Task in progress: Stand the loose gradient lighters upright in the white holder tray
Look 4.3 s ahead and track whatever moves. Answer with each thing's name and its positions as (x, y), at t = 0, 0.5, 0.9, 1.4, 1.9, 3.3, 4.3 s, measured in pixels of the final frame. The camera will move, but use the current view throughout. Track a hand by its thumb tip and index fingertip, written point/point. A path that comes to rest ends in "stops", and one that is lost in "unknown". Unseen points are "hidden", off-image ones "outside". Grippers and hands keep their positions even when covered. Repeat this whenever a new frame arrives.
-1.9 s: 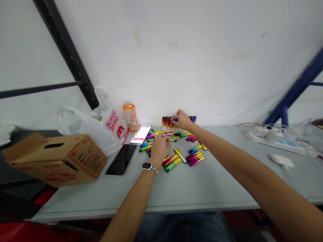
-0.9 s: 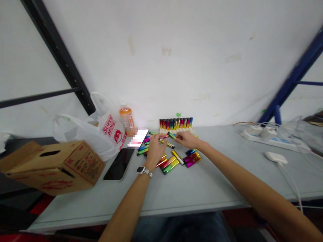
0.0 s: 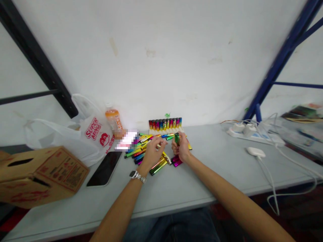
green-gold gradient lighter: (177, 139) (175, 140) (172, 140) (170, 143) (165, 141) (157, 126) (165, 126)
left hand: (166, 142)/(167, 146) (167, 143)/(168, 148) (168, 143)/(168, 145) (166, 143)/(166, 142) (164, 143)/(165, 143) (158, 126)/(161, 126) (162, 126)/(168, 122)
right hand: (177, 130)/(177, 144) (176, 130)/(176, 145) (173, 130)/(171, 143) (166, 139)/(166, 136) (166, 141)/(168, 139) (164, 141)/(167, 145) (170, 137)/(171, 141)

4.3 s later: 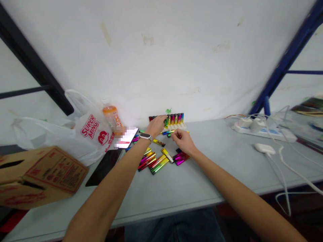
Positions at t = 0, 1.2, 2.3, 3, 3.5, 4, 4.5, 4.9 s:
blue-gold gradient lighter: (169, 132) (176, 135) (173, 135) (171, 120) stops
left hand: (162, 122)/(169, 118) (156, 138)/(162, 139) (175, 136)/(175, 132) (171, 117)/(173, 116) (170, 118)/(171, 117) (170, 117)/(171, 117) (170, 118)/(172, 118) (166, 118)/(171, 117)
right hand: (171, 134)/(173, 138) (172, 128)/(172, 136) unknown

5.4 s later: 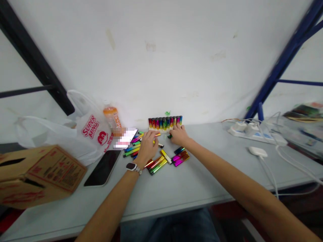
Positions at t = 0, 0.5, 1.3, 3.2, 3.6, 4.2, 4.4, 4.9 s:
green-gold gradient lighter: (171, 136) (171, 136) (172, 138) (173, 123) stops
yellow-gold gradient lighter: (160, 145) (160, 145) (160, 145) (160, 145) (160, 145) (160, 145) (158, 143) (154, 139)
left hand: (156, 137)/(162, 133) (159, 139)/(162, 136) (164, 141)/(167, 139) (179, 116)/(177, 113) (172, 120)/(175, 119) (153, 141)/(159, 138) (157, 147)/(161, 143) (160, 135)/(160, 140)
right hand: (172, 137)/(171, 134) (169, 128)/(167, 129) (171, 132)/(173, 142) (192, 122)/(186, 125) (188, 125)/(185, 127) (159, 146)/(164, 146) (159, 145)/(164, 147) (175, 128)/(171, 140)

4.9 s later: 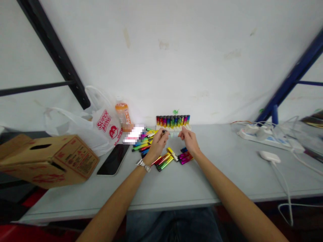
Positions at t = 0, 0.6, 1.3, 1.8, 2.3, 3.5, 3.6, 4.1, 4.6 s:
yellow-gold gradient lighter: (163, 135) (163, 137) (168, 138) (184, 131) (183, 122) (183, 122) (183, 122) hidden hidden
yellow-gold gradient lighter: (173, 154) (173, 154) (173, 154) (173, 154) (173, 154) (173, 154) (177, 152) (172, 139) (165, 134)
right hand: (183, 126)/(179, 138) (178, 130)/(174, 141) (169, 137)/(170, 135) (187, 127)/(188, 126) (185, 121)/(182, 120) (176, 140)/(181, 139) (173, 147)/(181, 147) (173, 132)/(175, 139) (176, 132)/(175, 142)

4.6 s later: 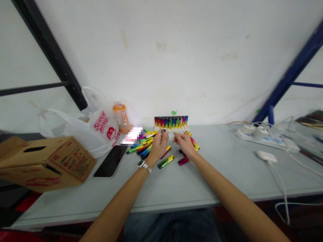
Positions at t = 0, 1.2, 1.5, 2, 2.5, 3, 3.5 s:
yellow-gold gradient lighter: (163, 135) (165, 139) (171, 138) (175, 132) (174, 124) stops
red-gold gradient lighter: (166, 151) (166, 151) (166, 151) (166, 151) (166, 151) (168, 149) (165, 139)
left hand: (168, 132)/(167, 139) (170, 135)/(167, 145) (172, 137)/(174, 143) (173, 139)/(171, 134) (171, 149)/(166, 149) (172, 149)/(167, 150) (170, 137)/(169, 137)
right hand: (174, 132)/(173, 142) (169, 137)/(170, 139) (170, 137)/(171, 139) (178, 127)/(179, 125) (175, 123)/(173, 122) (174, 122)/(173, 119) (169, 132)/(169, 137)

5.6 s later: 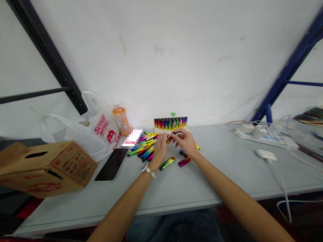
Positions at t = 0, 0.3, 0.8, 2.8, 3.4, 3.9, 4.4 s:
red-gold gradient lighter: (170, 136) (178, 127) (177, 124) stops
green-gold gradient lighter: (167, 163) (167, 163) (168, 158) hidden (164, 141) (167, 141) (172, 138)
left hand: (165, 134)/(169, 138) (171, 142)/(169, 145) (175, 158)/(169, 156) unknown
right hand: (171, 134)/(173, 133) (180, 126)/(181, 125) (178, 124)/(177, 124) (169, 142)/(169, 149) (169, 145)/(170, 152) (168, 143)/(167, 137) (174, 135)/(175, 133)

